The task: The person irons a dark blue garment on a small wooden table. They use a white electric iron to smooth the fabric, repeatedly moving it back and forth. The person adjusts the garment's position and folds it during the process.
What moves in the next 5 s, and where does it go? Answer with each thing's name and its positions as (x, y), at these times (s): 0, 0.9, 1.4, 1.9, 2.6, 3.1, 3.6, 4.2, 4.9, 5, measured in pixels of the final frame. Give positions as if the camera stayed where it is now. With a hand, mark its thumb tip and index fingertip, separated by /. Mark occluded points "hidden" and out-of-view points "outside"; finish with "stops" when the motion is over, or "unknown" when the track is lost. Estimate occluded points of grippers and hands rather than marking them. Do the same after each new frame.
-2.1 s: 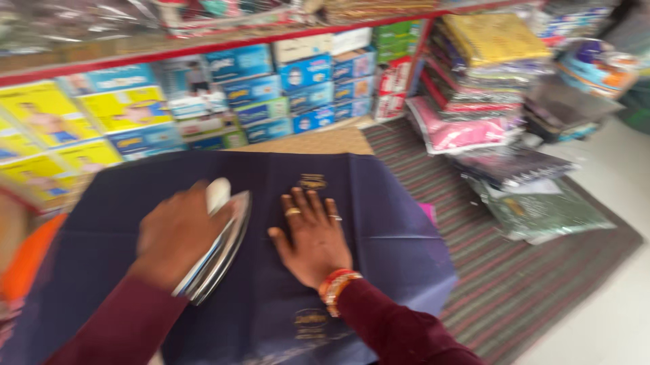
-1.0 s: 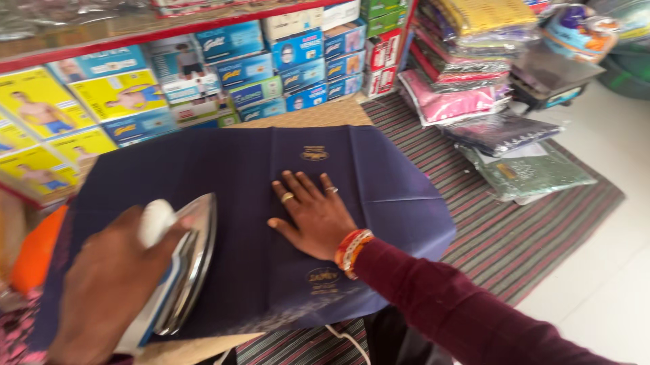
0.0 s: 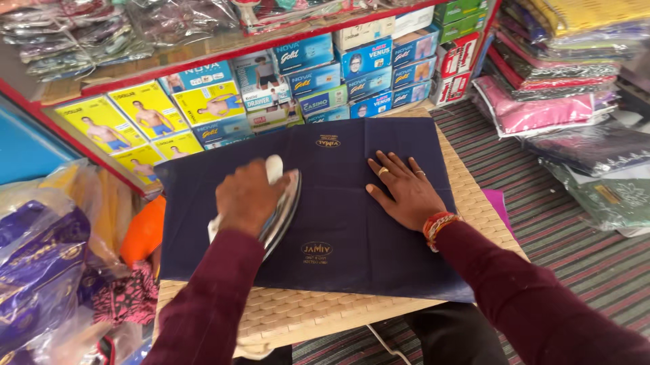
white electric iron: (269, 213) (283, 236) (332, 224) (327, 223) (314, 259) (325, 273) (308, 218) (319, 205) (339, 180) (340, 203)
left hand: (289, 174)/(263, 174) (301, 205)/(278, 201) (363, 202)/(342, 199) (357, 201)/(333, 195) (351, 257)/(335, 243) (362, 273)/(344, 248) (336, 190)/(305, 189) (343, 174)/(313, 171) (356, 150)/(333, 149) (356, 172)/(334, 165)
right hand: (367, 187)/(370, 157) (366, 188)/(371, 163) (381, 183)/(374, 163) (386, 182)/(375, 162) (363, 191)/(373, 162) (360, 199)/(368, 165) (372, 194)/(367, 170) (373, 192)/(372, 168) (381, 190)/(379, 164) (381, 191)/(380, 162)

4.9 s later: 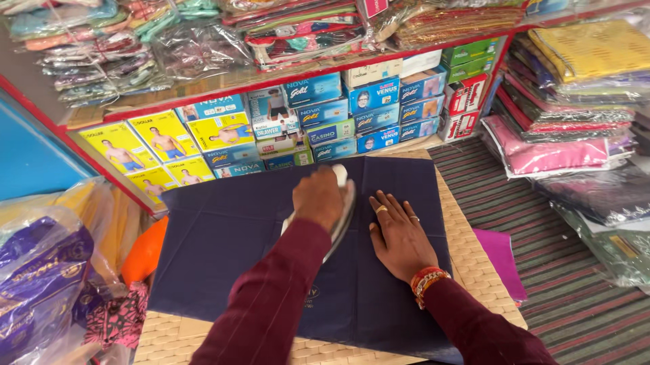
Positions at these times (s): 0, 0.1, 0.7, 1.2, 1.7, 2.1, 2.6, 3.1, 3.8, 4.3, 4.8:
white electric iron: (333, 211) (333, 234) (337, 216) (335, 226) (300, 184) (321, 201) (310, 245) (319, 273) (274, 275) (230, 280) (273, 257)
dark blue garment: (305, 248) (305, 248) (305, 248) (310, 252) (308, 249) (308, 249) (308, 249) (308, 249) (308, 249) (285, 251) (272, 244)
left hand: (352, 182)/(329, 179) (350, 204)/(329, 195) (356, 191)/(337, 187) (360, 201)/(339, 200) (314, 158)/(295, 158) (342, 176)/(323, 172) (334, 218)/(316, 210) (346, 251)/(327, 240) (296, 252)/(279, 240) (254, 248)/(231, 239) (296, 231)/(277, 225)
right hand: (374, 224)/(374, 197) (374, 224)/(375, 195) (368, 225)/(376, 195) (369, 234)/(384, 205) (369, 237)/(385, 207) (369, 236)/(384, 207) (369, 236)/(384, 206) (379, 231)/(384, 204) (362, 239)/(379, 205) (322, 228)/(337, 197) (360, 225)/(369, 195)

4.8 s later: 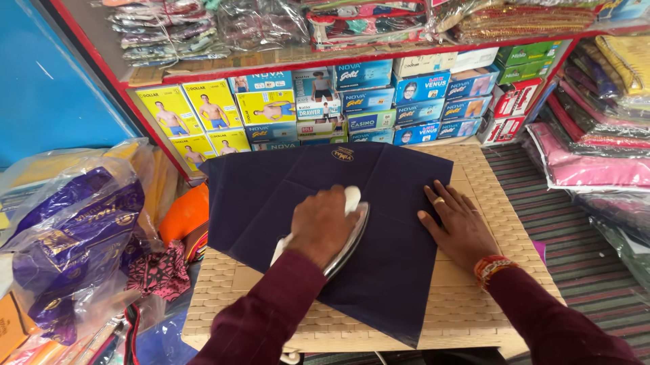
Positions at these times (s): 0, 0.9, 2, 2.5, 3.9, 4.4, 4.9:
white electric iron: (335, 233) (385, 241) (369, 267) (359, 276) (377, 178) (396, 197) (423, 222)
left hand: (360, 211)/(340, 203) (410, 221)/(388, 214) (409, 245)/(390, 225) (396, 283)/(384, 260) (401, 151)/(378, 147) (423, 176)/(401, 171) (455, 203)/(432, 196)
right hand: (419, 213)/(428, 186) (432, 209)/(432, 189) (445, 212)/(436, 190) (437, 206)/(440, 190) (444, 210)/(446, 188) (450, 211)/(453, 187) (479, 211)/(490, 181)

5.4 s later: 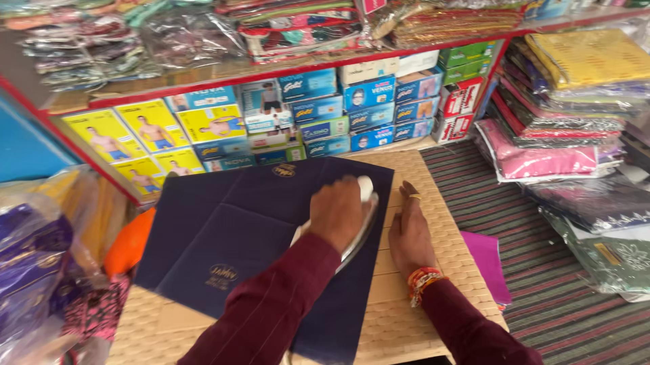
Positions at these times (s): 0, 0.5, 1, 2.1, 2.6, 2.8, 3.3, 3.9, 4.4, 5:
white electric iron: (347, 221) (243, 277) (110, 297) outside outside outside outside outside outside outside
dark blue garment: (266, 243) (266, 243) (261, 249) (266, 237) (288, 216) (210, 225) (202, 221) (204, 221) (310, 218) (301, 233)
left hand: (374, 196)/(354, 193) (279, 242)/(258, 235) (119, 256)/(119, 262) outside outside outside outside outside outside outside
right hand: (401, 214)/(406, 185) (374, 213)/(382, 194) (222, 312)/(236, 268) (235, 301)/(241, 291) (213, 200)/(214, 178) (121, 152)/(130, 139) outside/(3, 120) (227, 183)/(209, 154) (367, 269)/(357, 254) (260, 334)/(257, 285)

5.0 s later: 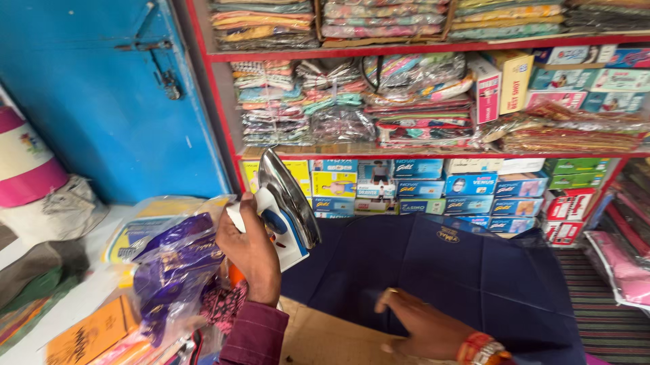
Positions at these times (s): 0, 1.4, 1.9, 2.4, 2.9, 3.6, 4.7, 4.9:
white electric iron: (281, 215) (298, 239) (294, 241) (293, 241) (293, 241) (293, 241) (302, 241) (296, 248)
dark blue garment: (421, 279) (453, 273) (454, 273) (462, 282) (465, 283) (450, 279) stops
left hand: (245, 195)/(257, 208) (278, 216)/(284, 223) (271, 224)/(274, 225) (251, 204)/(220, 208) (209, 200)/(202, 208) (256, 228)/(285, 241) (277, 232)/(292, 233) (276, 251)/(285, 250)
right hand: (384, 349)/(382, 311) (408, 247)/(417, 249) (409, 244)/(404, 240) (405, 247)/(401, 246) (508, 267)/(524, 267) (541, 303)/(522, 326) (542, 294)/(523, 316) (542, 292)/(521, 307)

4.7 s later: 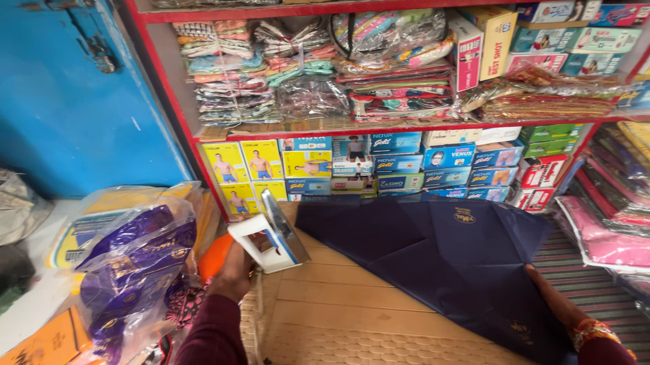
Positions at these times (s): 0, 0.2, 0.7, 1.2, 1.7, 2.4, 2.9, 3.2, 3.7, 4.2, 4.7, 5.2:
white electric iron: (270, 236) (264, 243) (260, 237) (243, 239) (242, 241) (263, 237) stops
dark blue garment: (437, 259) (436, 260) (433, 257) (418, 250) (410, 246) (421, 249) (458, 261) (443, 261) (400, 280) (408, 258) (422, 189) (418, 244)
left hand: (242, 226)/(261, 225) (244, 246)/(255, 243) (254, 255)/(261, 249) (233, 273)/(249, 248) (228, 267)/(224, 250) (355, 225)/(350, 229) (398, 236)/(363, 205) (384, 248)/(351, 190) (354, 262)/(332, 202) (348, 251)/(351, 228) (361, 221)/(376, 201) (353, 294)/(368, 283)
right hand: (528, 268)/(507, 289) (528, 266)/(506, 281) (526, 266)/(505, 289) (513, 258)/(492, 280) (492, 248)/(519, 241) (392, 272)/(406, 244) (386, 224)/(381, 217) (371, 210)/(364, 199) (364, 208)/(351, 215) (474, 167)/(450, 161) (546, 218)/(536, 196) (560, 244)/(557, 241)

